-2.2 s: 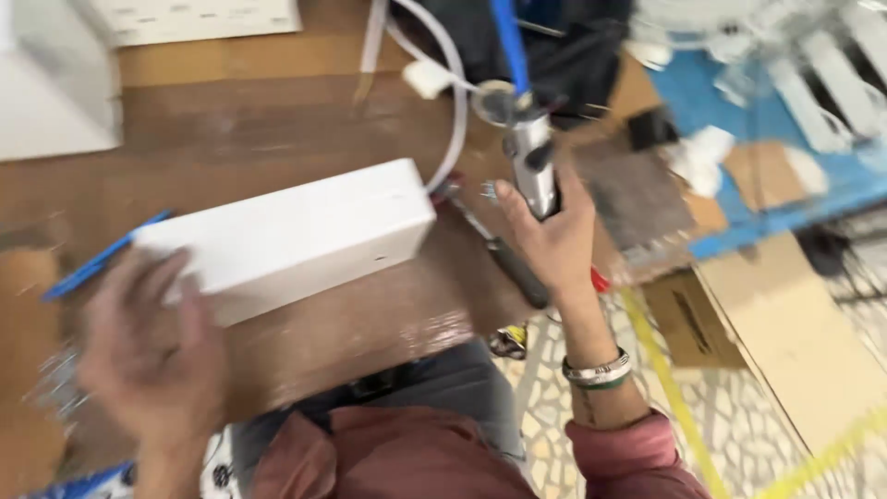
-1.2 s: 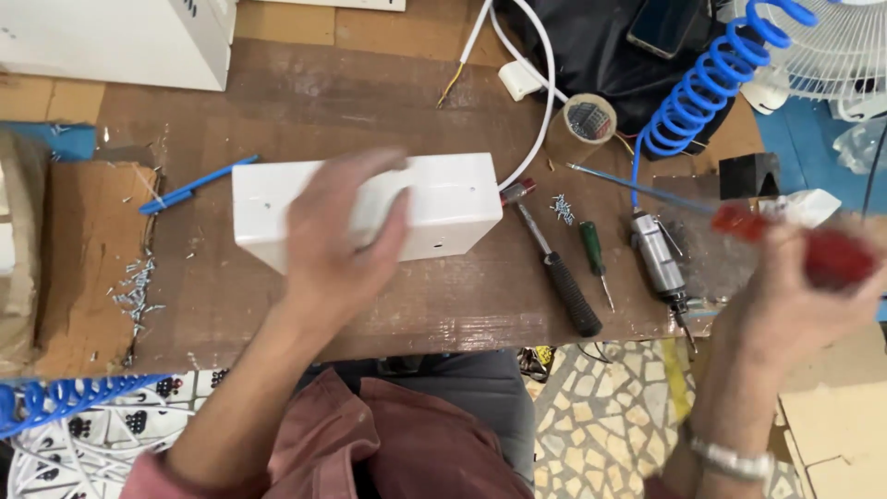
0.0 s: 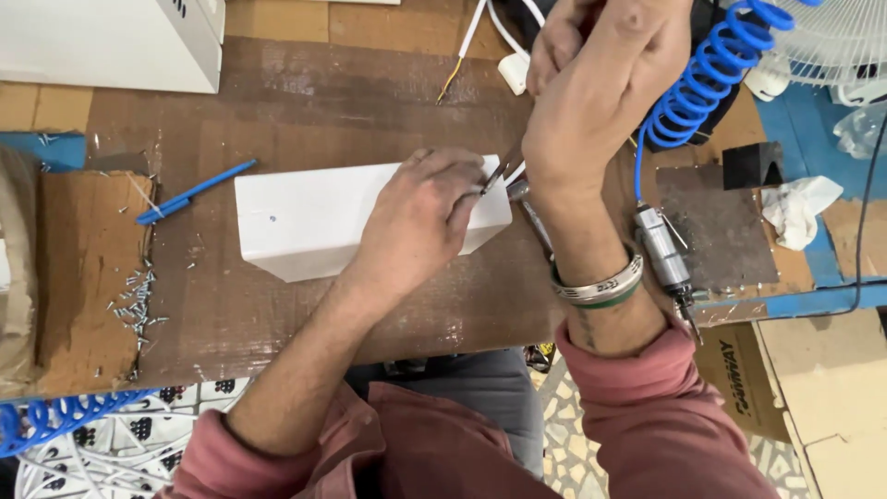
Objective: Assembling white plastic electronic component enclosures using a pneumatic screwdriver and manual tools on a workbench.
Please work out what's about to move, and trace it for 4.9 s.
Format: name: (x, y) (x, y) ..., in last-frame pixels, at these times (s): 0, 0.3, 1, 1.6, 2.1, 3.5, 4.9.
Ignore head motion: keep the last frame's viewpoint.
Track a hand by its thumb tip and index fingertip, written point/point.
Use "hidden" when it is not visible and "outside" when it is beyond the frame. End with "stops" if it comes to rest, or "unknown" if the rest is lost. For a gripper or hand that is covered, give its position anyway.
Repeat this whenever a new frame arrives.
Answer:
white enclosure with power cord: (369, 219) (363, 219) (376, 222) (380, 224) (401, 261) (395, 236) (366, 251)
red-handled screwdriver: (518, 150) (506, 154) (560, 105) (658, 264) (637, 277) stops
left hand: (472, 200)/(480, 183) (486, 183)/(495, 172) (495, 190)/(495, 172) (354, 273)/(322, 181) (253, 315)/(252, 289) (328, 307)/(263, 205) (469, 270)/(393, 194)
right hand: outside/(595, 0) outside/(563, 13) outside (671, 285)/(682, 271) (545, 233)/(480, 258) (460, 292)/(486, 215) (669, 275)/(695, 262)

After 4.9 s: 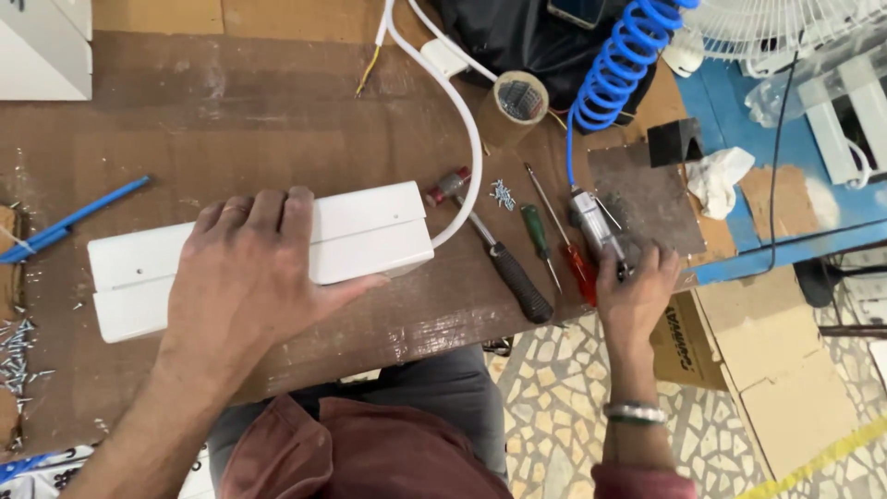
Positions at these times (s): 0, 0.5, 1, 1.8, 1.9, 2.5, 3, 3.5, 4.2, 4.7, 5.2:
white enclosure with power cord: (263, 261) (256, 260) (255, 256) (247, 265) (248, 265) (258, 261) (250, 254) (245, 253) (253, 252) (260, 252) (268, 251)
red-faced mallet with black grip: (495, 248) (543, 233) (469, 270) (531, 251) (548, 272) (482, 279) stops
small silver screw: hidden hidden hidden hidden hidden hidden (491, 168) (383, 211) stops
left hand: (381, 272)/(286, 195) (373, 280)/(277, 201) (372, 283)/(275, 196) (367, 278)/(272, 199) (372, 275)/(272, 200) (373, 283)/(283, 195) (375, 275)/(273, 197) (361, 272)/(269, 198) (368, 270)/(273, 194) (374, 266)/(278, 197) (377, 271)/(285, 205)
right hand: (598, 254)/(620, 239) (528, 269)/(540, 256) (450, 296)/(456, 285) (498, 272)/(512, 264) (516, 293)/(525, 278) (503, 210)/(499, 194) (492, 178)/(490, 161) (382, 224)/(365, 204) (382, 215)/(370, 205) (393, 216)/(372, 201) (394, 218)/(378, 189)

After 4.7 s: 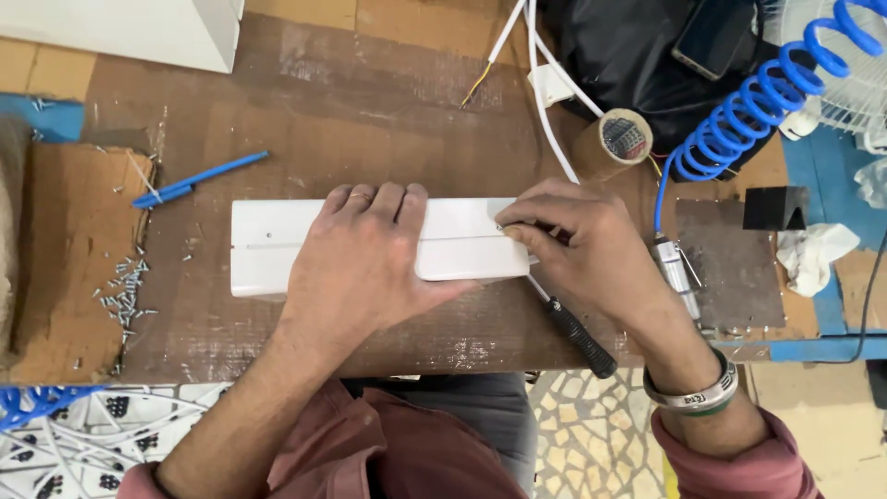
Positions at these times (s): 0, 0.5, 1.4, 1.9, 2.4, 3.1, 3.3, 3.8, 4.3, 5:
white enclosure with power cord: (381, 245) (387, 245) (357, 248) (350, 243) (343, 242) (338, 244) (343, 244) stops
silver pneumatic screwdriver: (678, 280) (678, 280) (676, 270) (759, 201) (637, 114) (597, 142) (590, 129) (578, 151) (585, 115) (620, 109)
left hand: (483, 280)/(407, 196) (484, 285)/(411, 205) (510, 277)/(454, 196) (483, 264)/(466, 211) (457, 234)/(462, 223) (452, 231)/(458, 223) (453, 232)/(458, 225) (456, 231)/(461, 224) (458, 228)/(464, 222) (470, 242)/(469, 231)
right hand: (519, 237)/(504, 218) (518, 239)/(512, 208) (657, 273)/(691, 282) (705, 194)/(717, 150) (558, 119)/(582, 76) (516, 189)/(531, 124) (519, 178)/(536, 112) (494, 176)/(537, 111) (503, 156)/(538, 99) (543, 138)/(553, 100)

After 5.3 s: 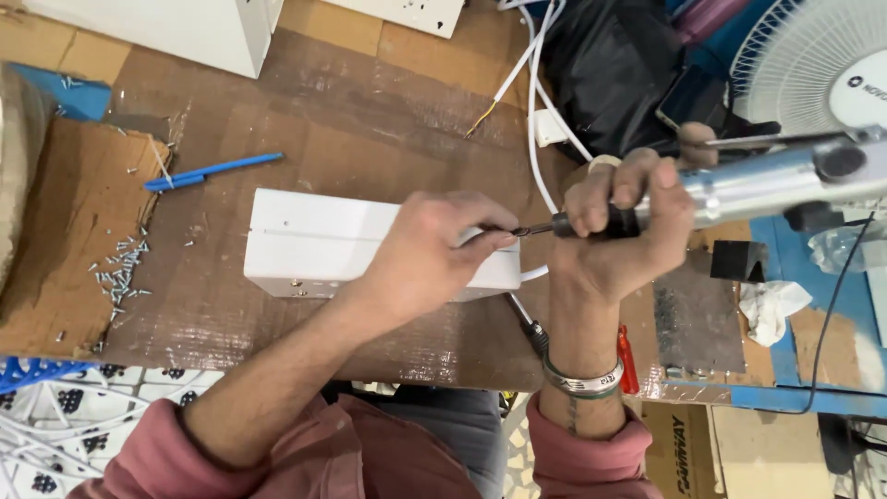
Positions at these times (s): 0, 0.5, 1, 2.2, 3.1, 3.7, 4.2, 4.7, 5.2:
silver pneumatic screwdriver: (741, 187) (764, 196) (763, 220) (651, 172) (659, 150) (816, 395) (805, 352) (800, 355) (766, 308)
left hand: (509, 242)/(514, 229) (512, 240)/(519, 185) (503, 244)/(523, 179) (483, 234)/(502, 182) (480, 229)/(505, 185) (545, 262)/(553, 247) (542, 250)/(548, 243) (556, 260)/(562, 255) (541, 346)/(549, 332)
right hand: (679, 173)/(657, 183) (694, 176)/(729, 141) (668, 208)/(726, 156) (536, 191)/(581, 138) (565, 184)/(587, 134) (788, 380)/(732, 388) (769, 346)/(721, 359) (745, 344)/(736, 327) (729, 294)/(712, 283)

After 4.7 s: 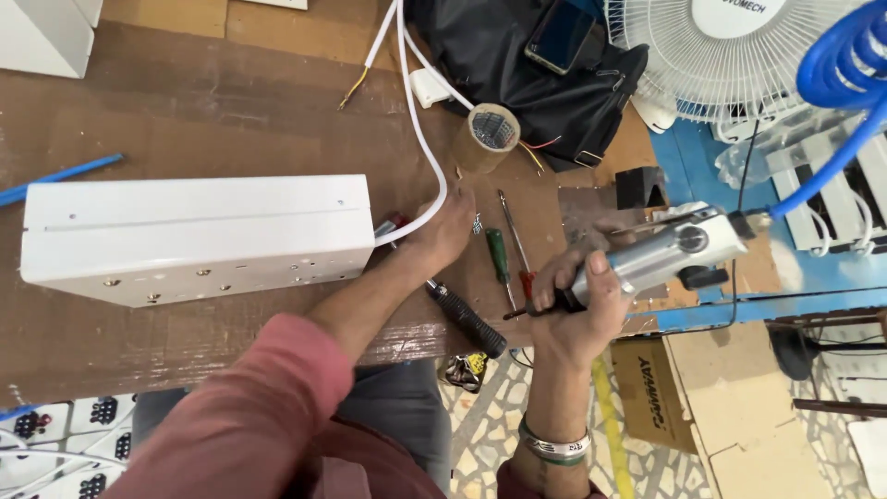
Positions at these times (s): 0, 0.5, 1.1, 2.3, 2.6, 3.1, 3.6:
white enclosure with power cord: (201, 238) (201, 238) (201, 238) (201, 238) (211, 192) (229, 193) (231, 190)
silver pneumatic screwdriver: (658, 258) (566, 212) (351, 175) outside outside outside outside
small silver screw: hidden (390, 296) (232, 289) outside outside outside outside
left hand: (456, 217)/(461, 211) (386, 309)/(394, 292) (226, 306)/(230, 286) outside outside outside outside
right hand: (604, 259)/(600, 244) (529, 205)/(517, 198) (315, 177)/(304, 109) outside outside outside outside

